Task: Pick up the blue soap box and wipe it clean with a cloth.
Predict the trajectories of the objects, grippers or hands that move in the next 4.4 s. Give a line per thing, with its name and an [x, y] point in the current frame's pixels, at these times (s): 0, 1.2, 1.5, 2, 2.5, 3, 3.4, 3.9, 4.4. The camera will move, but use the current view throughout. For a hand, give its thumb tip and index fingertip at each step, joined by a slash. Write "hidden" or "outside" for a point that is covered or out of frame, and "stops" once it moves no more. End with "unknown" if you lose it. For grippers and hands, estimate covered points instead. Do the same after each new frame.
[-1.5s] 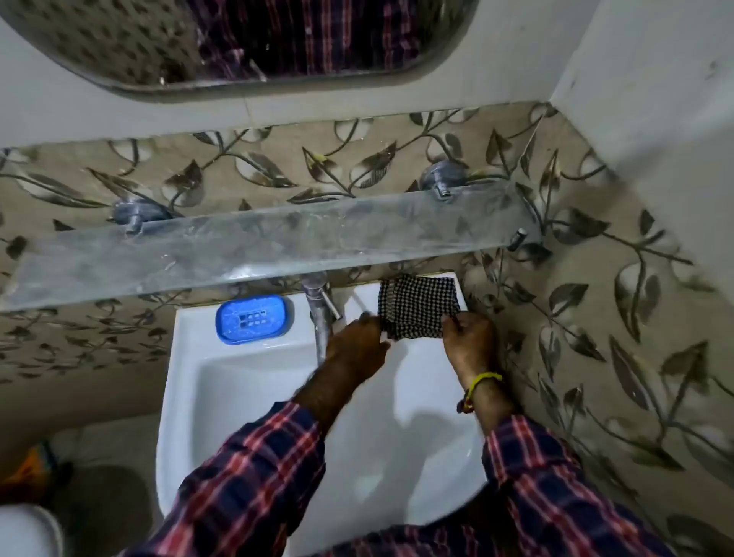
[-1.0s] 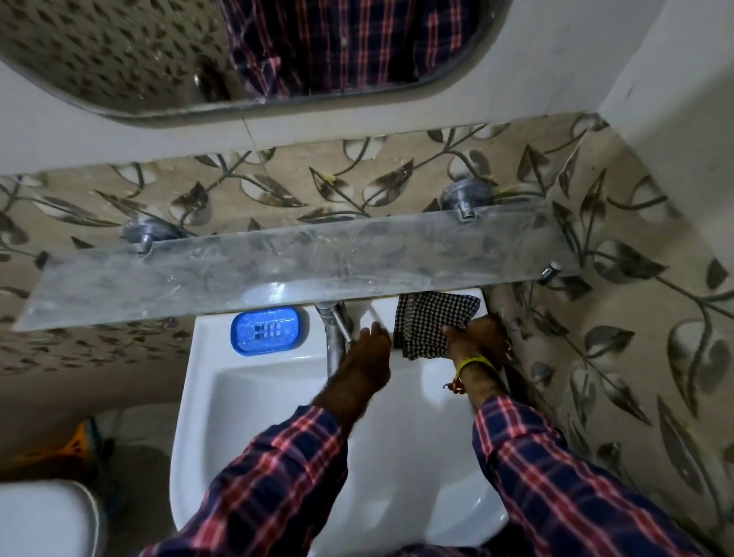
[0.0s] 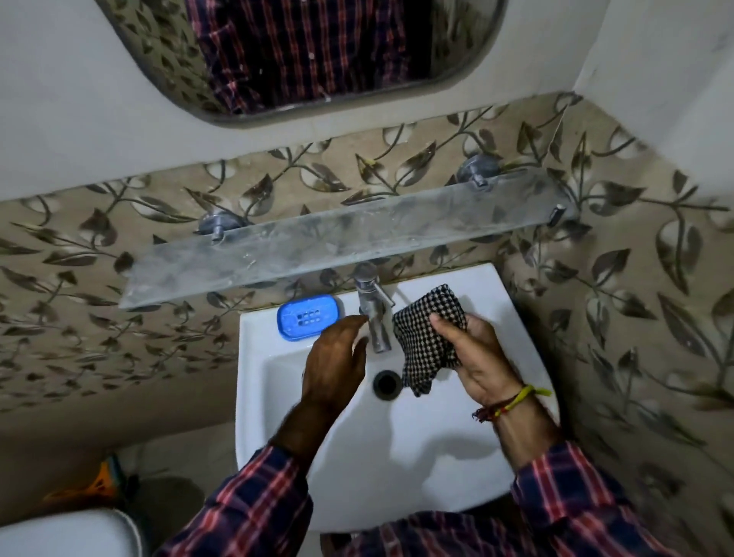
black and white checkered cloth: [427, 338] [364, 389] [380, 376] [424, 385] [429, 379] [380, 394] [368, 389] [360, 401] [358, 425]
blue plastic soap box: [309, 317] [305, 315] [304, 320] [321, 371] [350, 386] [344, 373] [338, 364] [340, 356] [334, 348]
left hand: [361, 343]/[363, 319] [304, 338]/[285, 301] [307, 343]/[284, 301] [296, 369]/[313, 347] [321, 355]/[357, 340] [331, 340]/[355, 316] [331, 332]/[351, 309] [321, 324]/[344, 301] [314, 317]/[341, 295]
right hand: [431, 318]/[423, 316] [363, 356]/[358, 352] [376, 347]/[370, 345] [405, 354]/[411, 342] [406, 353]/[410, 340] [351, 342]/[348, 341] [344, 341]/[335, 332] [333, 362]/[325, 359] [328, 392]/[319, 393]

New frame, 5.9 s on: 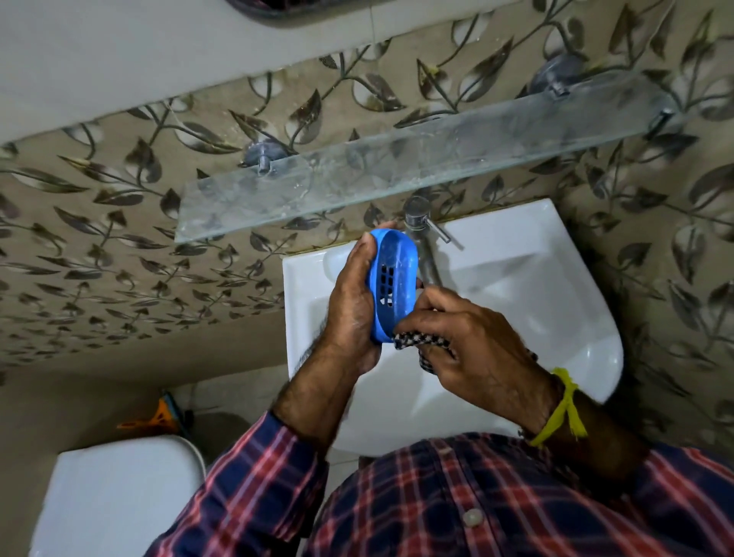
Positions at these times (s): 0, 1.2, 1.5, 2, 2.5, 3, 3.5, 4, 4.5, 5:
black and white checkered cloth: [425, 345] [442, 340] [441, 339] [446, 344] [449, 359] [426, 342] [454, 343] [441, 363] [505, 345] [476, 316]
blue plastic soap box: [392, 285] [401, 292] [401, 311] [403, 309] [401, 290] [390, 294] [416, 299] [404, 320] [405, 332] [382, 318]
left hand: [369, 234]/[410, 238] [399, 278]/[409, 253] [386, 276]/[411, 250] [375, 264]/[415, 239] [375, 235]/[413, 219] [359, 229]/[409, 251] [412, 307]/[411, 251] [380, 276]/[419, 263] [376, 285]/[424, 286] [347, 274]/[394, 269]
right hand: [423, 343]/[393, 329] [405, 292]/[403, 288] [407, 297]/[403, 285] [407, 307]/[398, 291] [404, 330]/[395, 321] [392, 345]/[393, 327] [424, 288]/[408, 282] [406, 334]/[400, 319] [480, 279]/[474, 284] [484, 265]/[456, 267]

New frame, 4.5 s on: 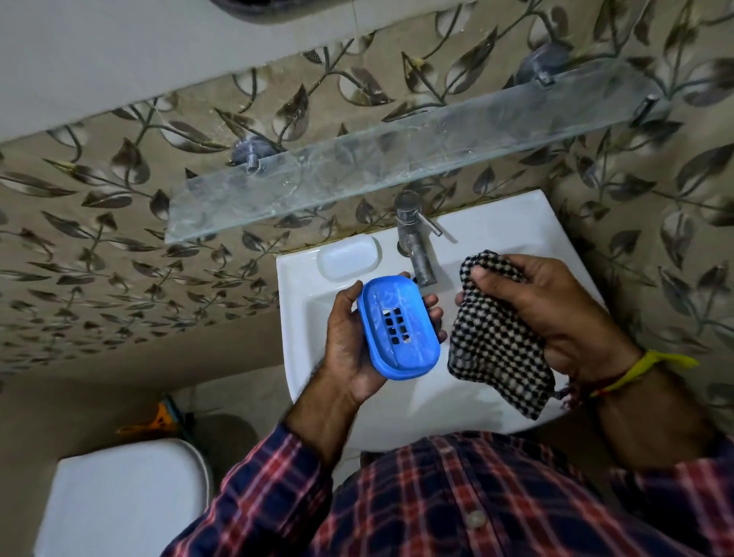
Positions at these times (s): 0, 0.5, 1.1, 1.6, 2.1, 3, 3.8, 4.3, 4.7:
black and white checkered cloth: [497, 335] [468, 307] [480, 309] [400, 271] [397, 280] [398, 300] [398, 285] [405, 306] [395, 322]
blue plastic soap box: [398, 326] [375, 313] [356, 302] [397, 308] [396, 308] [389, 304] [395, 308] [394, 295] [382, 291]
left hand: [368, 280]/[416, 280] [338, 270]/[386, 264] [311, 259]/[365, 255] [354, 256]/[409, 256] [343, 260]/[402, 249] [340, 253]/[400, 243] [352, 256]/[411, 254] [347, 242]/[406, 237] [338, 237]/[400, 233]
right hand: [471, 271]/[465, 275] [473, 256]/[447, 259] [451, 275]/[424, 283] [393, 279]/[389, 257] [403, 295]/[390, 253] [392, 311]/[373, 286] [388, 292]/[376, 267] [397, 317]/[382, 297] [403, 346]/[382, 337]

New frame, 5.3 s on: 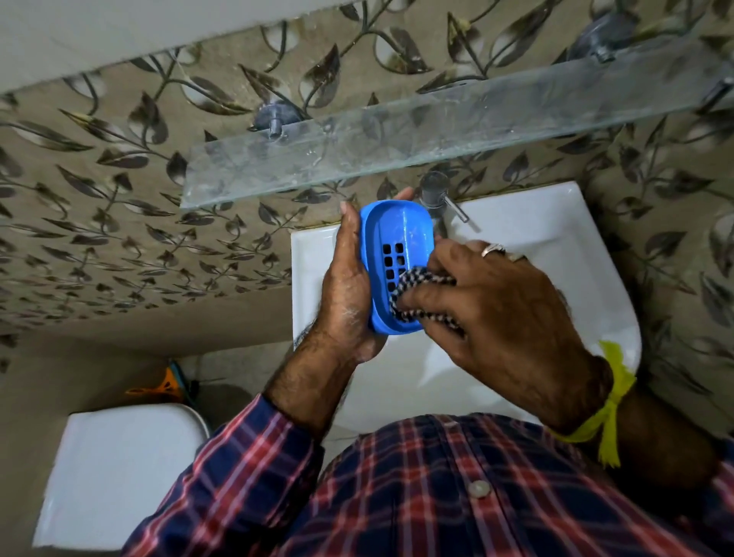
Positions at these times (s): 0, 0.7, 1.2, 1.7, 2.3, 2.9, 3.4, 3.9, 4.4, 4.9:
black and white checkered cloth: [424, 294] [443, 263] [430, 262] [419, 262] [427, 246] [435, 252] [443, 270] [441, 294] [435, 304] [450, 319]
blue plastic soap box: [398, 266] [408, 274] [409, 278] [405, 279] [406, 277] [412, 280] [406, 271] [405, 274] [397, 267] [419, 261]
left hand: [351, 205]/[417, 205] [355, 216]/[419, 212] [358, 219]/[420, 213] [357, 221]/[417, 214] [366, 223]/[415, 210] [372, 223]/[418, 212] [364, 213]/[417, 206] [371, 213]/[421, 205] [369, 204]/[418, 199] [412, 205]/[436, 196]
right hand: [428, 314]/[414, 297] [427, 266]/[423, 244] [415, 259]/[419, 235] [403, 259]/[403, 234] [413, 243]/[418, 218] [421, 251]/[425, 228] [427, 267]/[426, 248] [426, 295]/[423, 273] [429, 304]/[420, 296] [420, 301]/[411, 305]

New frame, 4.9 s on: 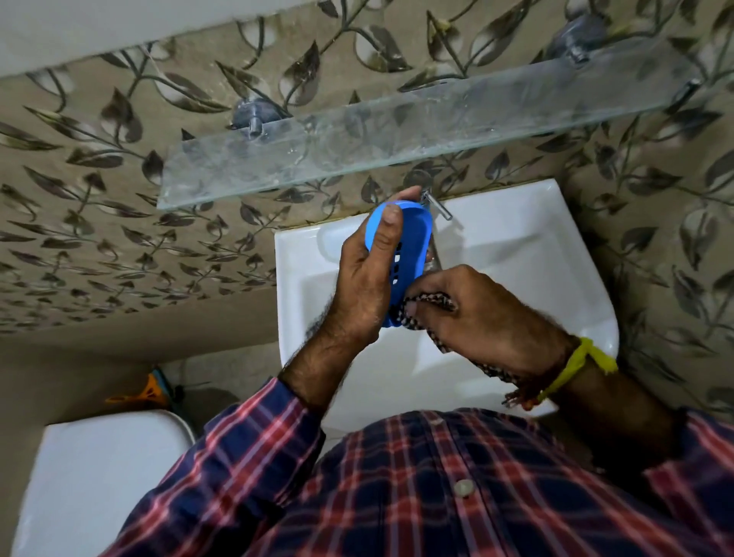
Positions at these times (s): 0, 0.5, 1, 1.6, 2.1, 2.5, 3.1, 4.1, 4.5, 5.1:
black and white checkered cloth: [435, 317] [479, 228] [402, 245] [418, 262] [424, 254] [424, 245] [421, 246] [416, 272] [418, 257] [413, 260]
blue plastic soap box: [403, 260] [401, 252] [375, 283] [370, 288] [359, 288] [355, 279] [349, 264] [368, 288] [365, 282] [369, 301]
left hand: [394, 204]/[418, 195] [410, 239]/[413, 219] [386, 271]/[393, 266] [374, 275]/[388, 254] [372, 268]/[369, 254] [354, 253]/[350, 242] [346, 233]/[342, 218] [370, 276]/[368, 270] [372, 272]/[344, 280] [382, 285]/[362, 281]
right hand: [405, 299]/[396, 304] [471, 224]/[463, 211] [421, 273]/[380, 244] [424, 262]/[394, 245] [416, 252]/[397, 232] [412, 239]/[397, 218] [406, 240]/[397, 218] [402, 269]/[391, 252] [403, 250]/[396, 236] [400, 252]/[392, 228]

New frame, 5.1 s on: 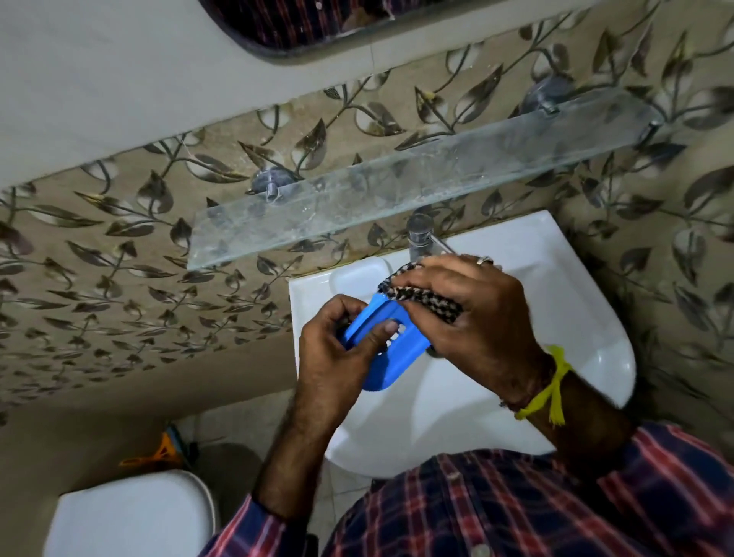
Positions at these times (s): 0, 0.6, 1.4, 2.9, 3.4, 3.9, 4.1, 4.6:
black and white checkered cloth: [424, 297] [425, 274] [436, 257] [415, 312] [421, 270] [393, 302] [385, 325] [385, 343]
blue plastic soap box: [387, 339] [387, 327] [375, 299] [362, 291] [384, 303] [381, 317] [376, 313] [368, 298]
left hand: [398, 323]/[379, 321] [385, 305]/[377, 315] [368, 269]/[374, 261] [330, 251]/[380, 267] [353, 277]/[395, 264] [338, 285]/[394, 272] [338, 280]/[400, 277] [328, 267]/[404, 277]
right hand: [412, 291]/[402, 270] [403, 266]/[400, 258] [405, 243]/[401, 231] [396, 308]/[392, 287] [402, 270]/[399, 236] [378, 298]/[365, 272] [380, 326]/[360, 301] [379, 342]/[360, 325]

